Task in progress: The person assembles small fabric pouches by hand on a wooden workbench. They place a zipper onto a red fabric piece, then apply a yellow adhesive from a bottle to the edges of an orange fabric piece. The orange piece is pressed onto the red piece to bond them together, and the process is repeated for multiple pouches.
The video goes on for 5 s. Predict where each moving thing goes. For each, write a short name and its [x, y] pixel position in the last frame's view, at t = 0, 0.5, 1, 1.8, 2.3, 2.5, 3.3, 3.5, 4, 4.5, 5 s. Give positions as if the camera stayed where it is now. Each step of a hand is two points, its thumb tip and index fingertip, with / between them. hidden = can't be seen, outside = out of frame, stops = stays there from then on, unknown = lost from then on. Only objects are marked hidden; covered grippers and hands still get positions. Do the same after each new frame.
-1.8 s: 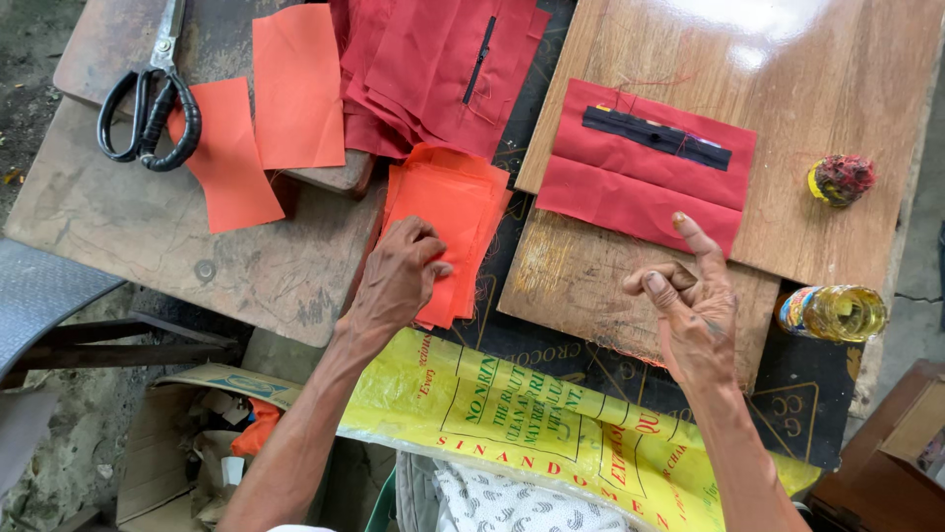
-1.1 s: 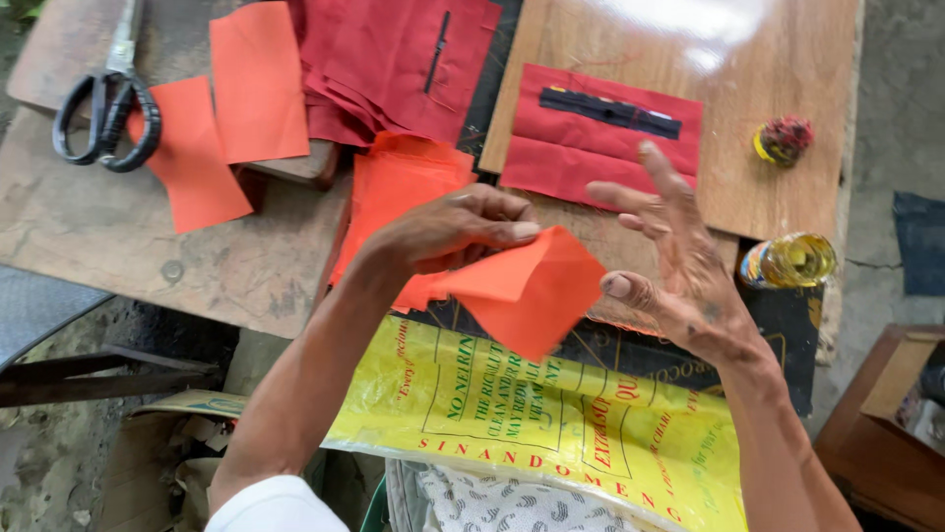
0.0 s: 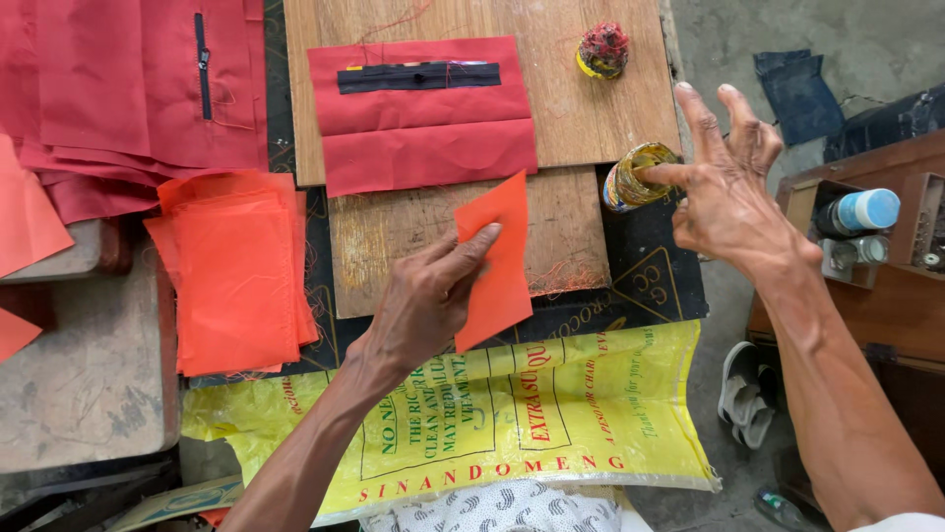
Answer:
orange rectangular fabric piece: [495, 262] [589, 263] [559, 223] [555, 216] [558, 213] [555, 212] [557, 217] [557, 215] [563, 241] [587, 218] [576, 239]
left hand: [480, 270]/[498, 227] [567, 289]/[583, 220] [540, 232]/[542, 173] [535, 220]/[547, 162] [534, 218]/[548, 163] [536, 218]/[546, 164] [550, 156]/[569, 138] [541, 157]/[572, 149] [510, 216]/[539, 213] [559, 256]/[610, 207] [522, 268]/[510, 211]
right hand: [691, 218]/[645, 184] [708, 210]/[677, 176] [723, 225]/[682, 204] [607, 364]/[608, 277] [557, 370]/[538, 278] [582, 362]/[550, 278] [563, 358]/[525, 295] [728, 267]/[683, 233] [729, 195]/[684, 170] [717, 192]/[673, 170] [719, 215]/[688, 170]

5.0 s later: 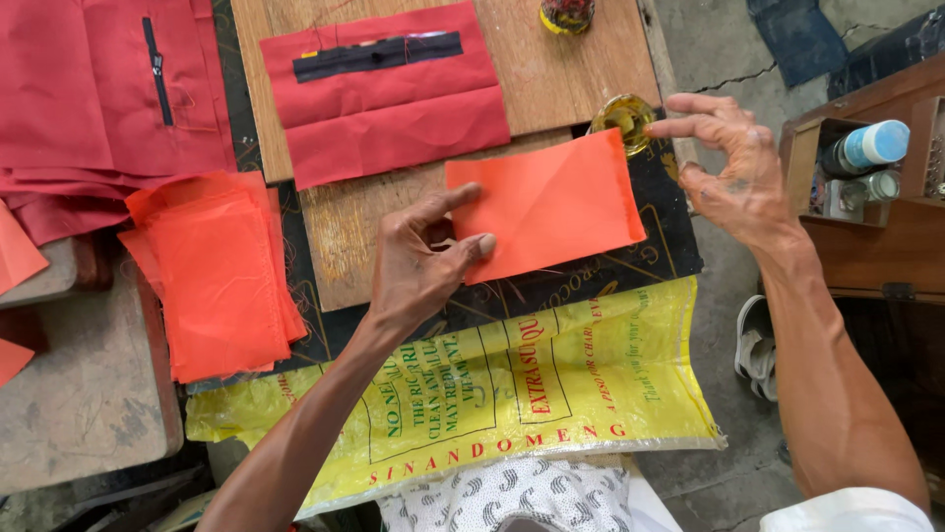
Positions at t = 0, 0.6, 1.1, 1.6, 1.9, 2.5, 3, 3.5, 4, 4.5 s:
orange rectangular fabric piece: [545, 205] [496, 224] [495, 221] [495, 226] [494, 229] [494, 231] [492, 232] [491, 233] [513, 231] [526, 235]
left hand: [493, 239]/[479, 183] [454, 254]/[444, 203] [448, 253]/[445, 206] [441, 251]/[440, 205] [436, 248]/[437, 202] [435, 249]/[433, 207] [434, 251]/[432, 210] [421, 240]/[412, 184] [509, 210]/[487, 199] [515, 248]/[523, 242]
right hand: [691, 173]/[656, 130] [720, 203]/[694, 148] [581, 334]/[576, 255] [571, 346]/[570, 253] [548, 350]/[541, 261] [512, 363]/[480, 280] [498, 365]/[453, 287] [529, 334]/[477, 283] [585, 258]/[583, 175] [617, 232]/[608, 176]

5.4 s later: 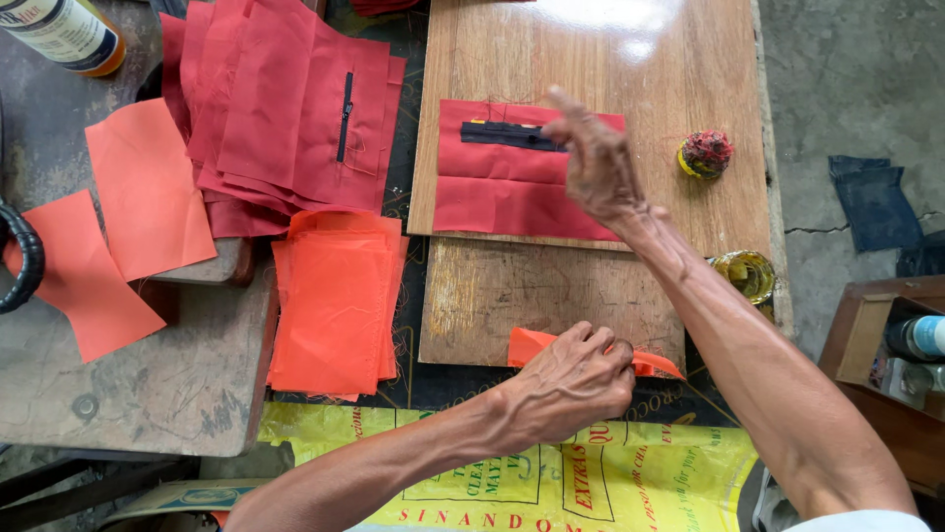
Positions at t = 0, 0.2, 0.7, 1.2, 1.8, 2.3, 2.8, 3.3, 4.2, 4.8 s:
orange rectangular fabric piece: [591, 352] [581, 371] [582, 346] [561, 301] [557, 283] [556, 272] [554, 274] [556, 274] [563, 278] [576, 270]
left hand: [593, 395]/[604, 373] [593, 411]/[609, 394] [561, 344]/[600, 331] [546, 299]/[575, 276] [550, 294]/[577, 265] [552, 290]/[576, 256] [548, 290]/[573, 262] [548, 289]/[573, 261] [539, 280]/[566, 255] [560, 275]/[573, 257]
right hand: [577, 131]/[560, 83] [612, 88]/[602, 38] [572, 138]/[548, 72] [574, 112]/[555, 48] [563, 129]/[523, 65] [602, 51]/[588, 19] [565, 130]/[548, 60] [573, 92]/[577, 19] [714, 151]/[730, 82] [751, 157]/[781, 84]

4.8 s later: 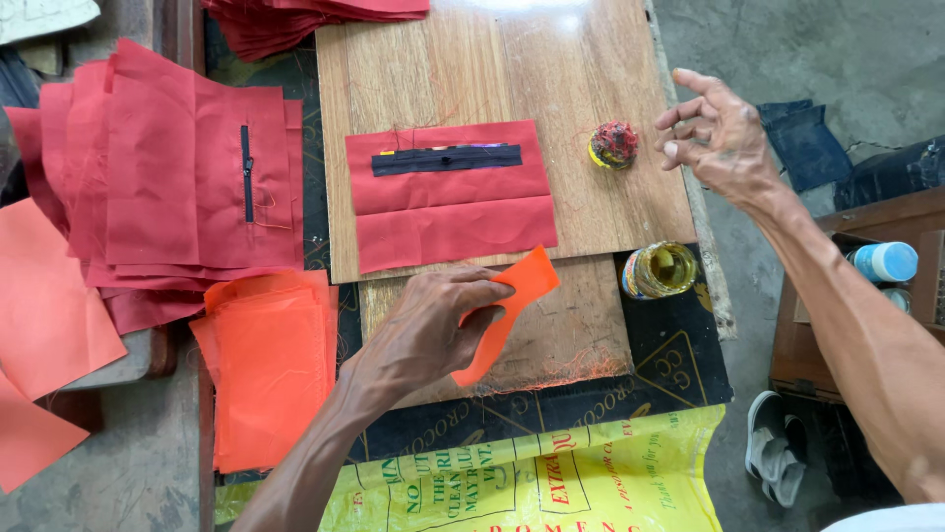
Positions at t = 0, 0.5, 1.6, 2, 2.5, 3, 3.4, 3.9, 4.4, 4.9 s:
orange rectangular fabric piece: [503, 313] [542, 322] [592, 326] [566, 310] stops
left hand: [494, 316]/[504, 294] [500, 338]/[545, 305] [571, 333]/[578, 275] [548, 324]/[552, 267] [551, 318]/[553, 268] [546, 314]/[546, 265] [547, 310]/[548, 267] [547, 311]/[548, 258] [545, 317]/[548, 263] [542, 321]/[554, 263]
right hand: [666, 150]/[677, 74] [727, 160]/[724, 111] [790, 237]/[876, 154] [753, 274]/[789, 189] [698, 164]/[665, 91] [684, 157]/[646, 65] [740, 119]/[732, 28] [732, 226]/[783, 131] [808, 303]/[915, 229] [713, 302]/[666, 266]

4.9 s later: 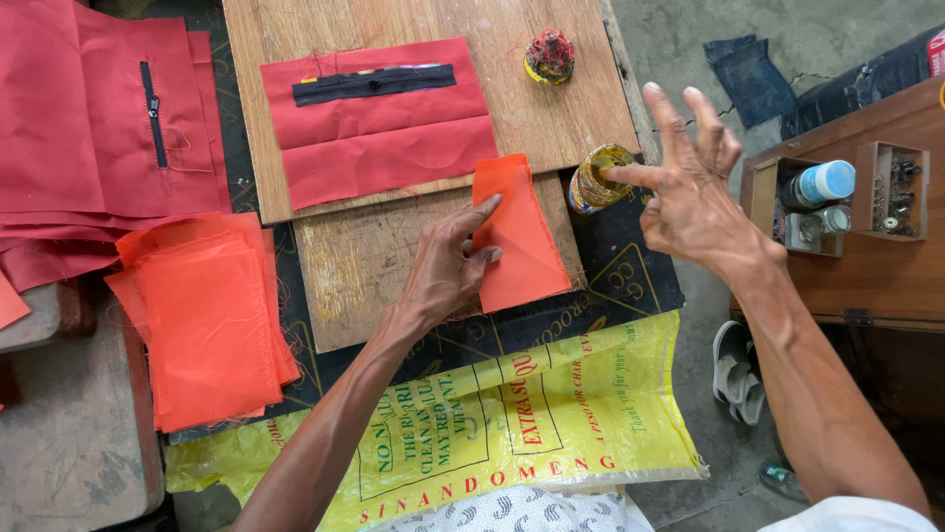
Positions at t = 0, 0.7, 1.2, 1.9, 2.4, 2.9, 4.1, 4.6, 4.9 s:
orange rectangular fabric piece: [518, 235] [537, 234] [514, 234] [517, 224] [517, 224] [518, 224] [518, 233] [525, 253] [552, 260]
left hand: [494, 252]/[499, 191] [531, 268]/[549, 190] [498, 258]/[494, 189] [499, 253]/[502, 181] [499, 252]/[501, 182] [503, 241]/[487, 164] [500, 192]/[507, 171] [500, 206]/[517, 202] [542, 244]/[544, 237]
right hand: [659, 217]/[611, 186] [674, 212]/[635, 168] [674, 212]/[632, 174] [581, 374]/[575, 279] [554, 370]/[543, 281] [555, 371]/[515, 299] [662, 175]/[629, 178] [624, 200]/[620, 187] [652, 201]/[638, 188]

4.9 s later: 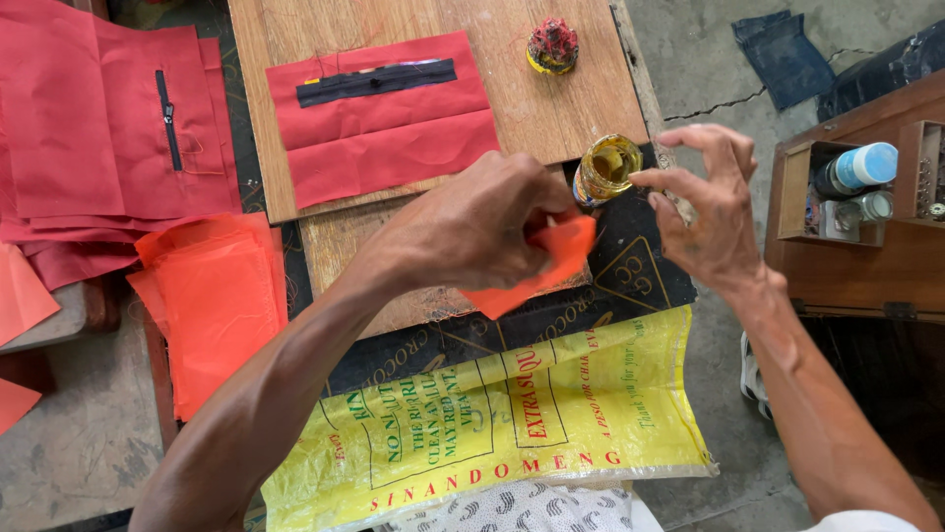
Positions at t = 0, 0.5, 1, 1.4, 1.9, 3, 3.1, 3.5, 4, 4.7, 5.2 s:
orange rectangular fabric piece: [539, 263] [490, 245] [633, 239] [537, 243] [493, 248] [493, 250] [491, 252] [490, 255] [491, 256] [488, 257] [496, 247]
left hand: [529, 247]/[532, 240] [476, 237]/[475, 211] [651, 230]/[650, 196] [489, 247]/[489, 220] [447, 254]/[447, 226] [441, 256]/[430, 212] [442, 254]/[429, 213] [442, 257]/[428, 212] [439, 258]/[428, 214] [435, 260]/[425, 216] [446, 262]/[409, 200]
right hand: [653, 198]/[638, 185] [697, 262]/[683, 229] [581, 318]/[720, 261] [601, 261]/[709, 206] [575, 357]/[579, 269] [516, 370]/[512, 283] [507, 376]/[491, 289] [507, 380]/[458, 304] [503, 379]/[448, 308] [608, 339]/[565, 273] [589, 278]/[634, 182]

